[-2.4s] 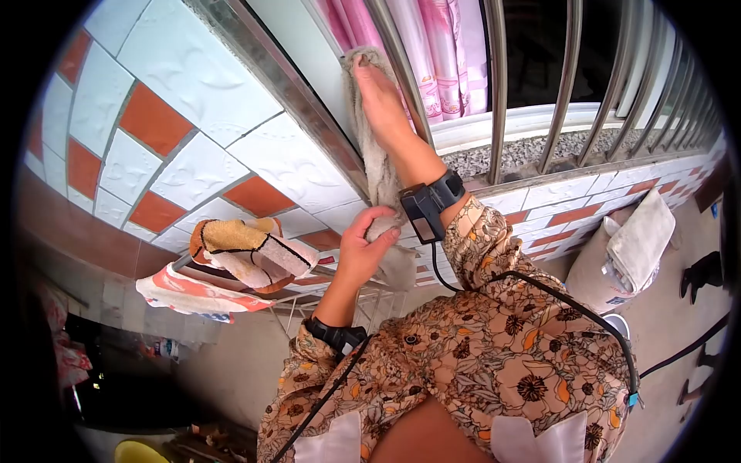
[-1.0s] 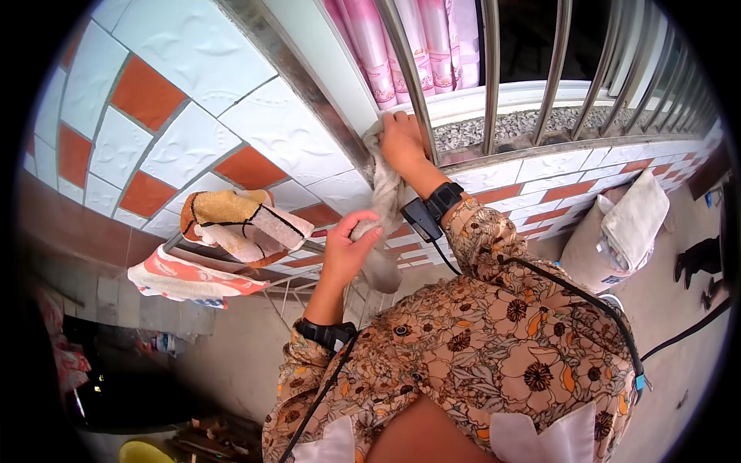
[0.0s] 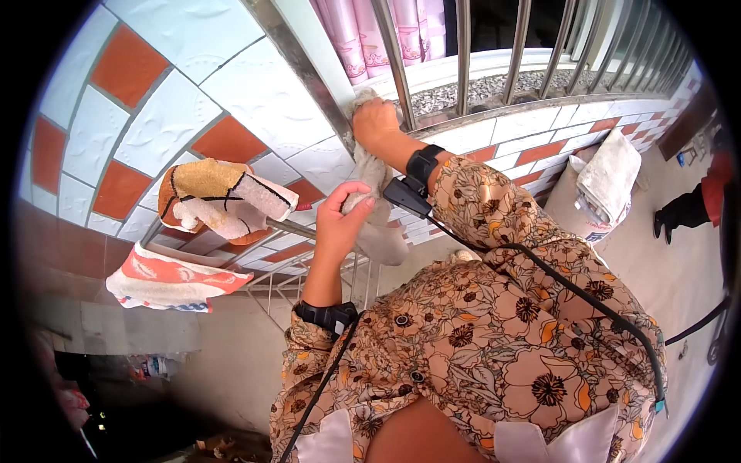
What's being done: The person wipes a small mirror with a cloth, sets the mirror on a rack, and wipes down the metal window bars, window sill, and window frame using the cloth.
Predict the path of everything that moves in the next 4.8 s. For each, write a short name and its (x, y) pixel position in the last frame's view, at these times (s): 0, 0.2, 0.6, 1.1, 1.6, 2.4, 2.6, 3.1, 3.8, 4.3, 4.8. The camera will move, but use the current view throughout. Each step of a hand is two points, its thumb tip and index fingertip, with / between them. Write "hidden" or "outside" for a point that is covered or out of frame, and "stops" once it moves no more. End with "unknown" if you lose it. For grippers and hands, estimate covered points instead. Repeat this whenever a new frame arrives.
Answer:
gray-beige cleaning cloth: (372, 183) (360, 186) (418, 142) (366, 76) (402, 86) (420, 73) stops
left hand: (371, 201)/(366, 192) (351, 197)/(343, 183) (416, 149)/(401, 130) (354, 62)/(339, 53) (394, 117)/(395, 107) (378, 106)/(369, 92) (365, 105)/(357, 105) (388, 109)/(379, 97) (358, 110)/(350, 107) (355, 65)/(348, 59) (373, 96)/(368, 86)
right hand: (363, 120)/(371, 115) (383, 139)/(389, 142) (454, 163)/(434, 136) (511, 109)/(502, 99) (431, 70)/(424, 51) (460, 85)/(456, 65) (459, 87)/(455, 66) (459, 89)/(455, 71) stops

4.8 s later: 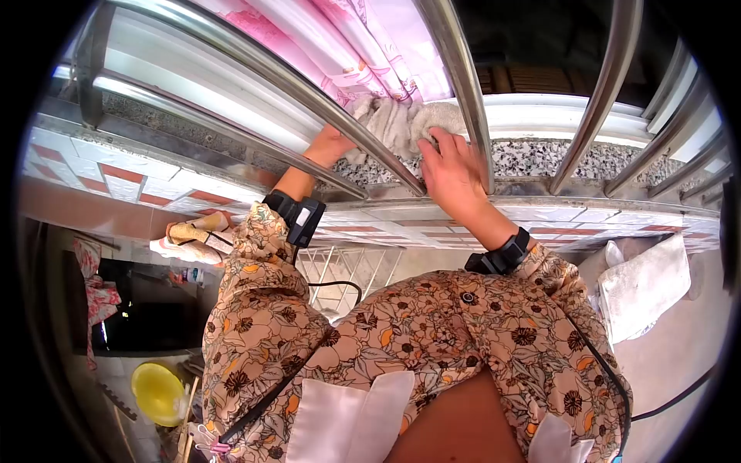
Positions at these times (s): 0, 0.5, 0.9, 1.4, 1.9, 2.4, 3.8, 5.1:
gray-beige cleaning cloth: (399, 125) (382, 143) (390, 127) (402, 125) (404, 128) (404, 129) (411, 178) (513, 428)
left hand: (350, 145)/(351, 129) (333, 190)/(352, 175) (318, 121)/(323, 108) (383, 131)/(388, 116) (361, 132)/(351, 125) (367, 138)/(350, 131) (350, 208)/(352, 202) (528, 444)/(551, 435)
right hand: (427, 164)/(423, 143) (428, 163)/(424, 144) (427, 163)/(422, 146) (428, 167)/(424, 150) (432, 164)/(430, 156) (433, 165)/(431, 155) (451, 236)/(461, 241) outside

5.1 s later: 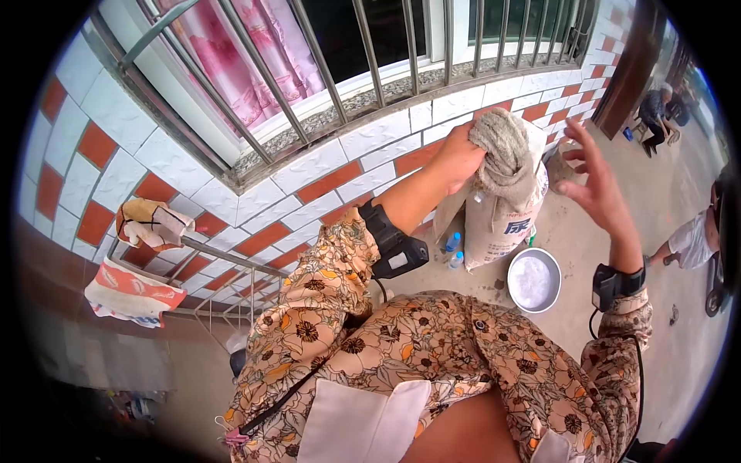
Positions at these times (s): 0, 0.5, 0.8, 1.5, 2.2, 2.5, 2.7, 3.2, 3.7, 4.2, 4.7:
gray-beige cleaning cloth: (504, 156) (447, 192) (509, 123) (544, 34) (492, 90) (409, 122) (407, 120) (393, 84) (392, 68) (432, 87) (414, 48)
left hand: (505, 119)/(508, 109) (388, 177)/(384, 147) (351, 165)/(341, 145) (344, 147)/(342, 132) (377, 147)/(374, 126) (413, 140)/(401, 112) (415, 135)/(402, 112) (391, 90)/(376, 88) (383, 59)/(374, 60) (426, 102)/(412, 81) (368, 87)/(357, 78)
right hand: (578, 150)/(581, 98) (457, 187)/(451, 170) (529, 117)/(519, 96) (552, 15)/(554, 2) (502, 71)/(501, 60) (412, 121)/(410, 97) (409, 122)/(410, 100) (424, 95)/(413, 69) (423, 92)/(407, 107) (439, 76)/(431, 73) (408, 43)/(406, 38)

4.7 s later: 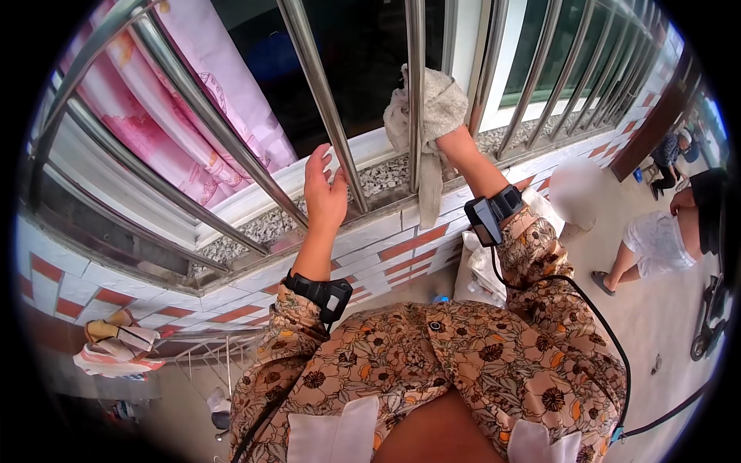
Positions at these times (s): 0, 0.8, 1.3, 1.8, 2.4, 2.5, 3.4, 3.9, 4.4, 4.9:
gray-beige cleaning cloth: (427, 119) (386, 150) (359, 167) (354, 170) (258, 282) (226, 270) (279, 197) (357, 282) (439, 245) (470, 279)
left hand: (340, 170)/(326, 149) (351, 152)/(341, 151) (337, 171)/(329, 156) (349, 180)/(335, 159) (218, 250)/(221, 236) (195, 239)/(195, 224) (273, 185)/(265, 187) (342, 278)/(345, 260) (441, 248)/(440, 216) (456, 257)/(474, 238)
right hand: (418, 111)/(420, 90) (419, 122)/(422, 118) (379, 144)/(367, 147) (424, 185)/(424, 170) (419, 190)/(419, 172) (420, 189)/(420, 171) (421, 187)/(421, 171) (416, 199)/(418, 179) (437, 285)/(421, 246) (477, 319)/(464, 293)

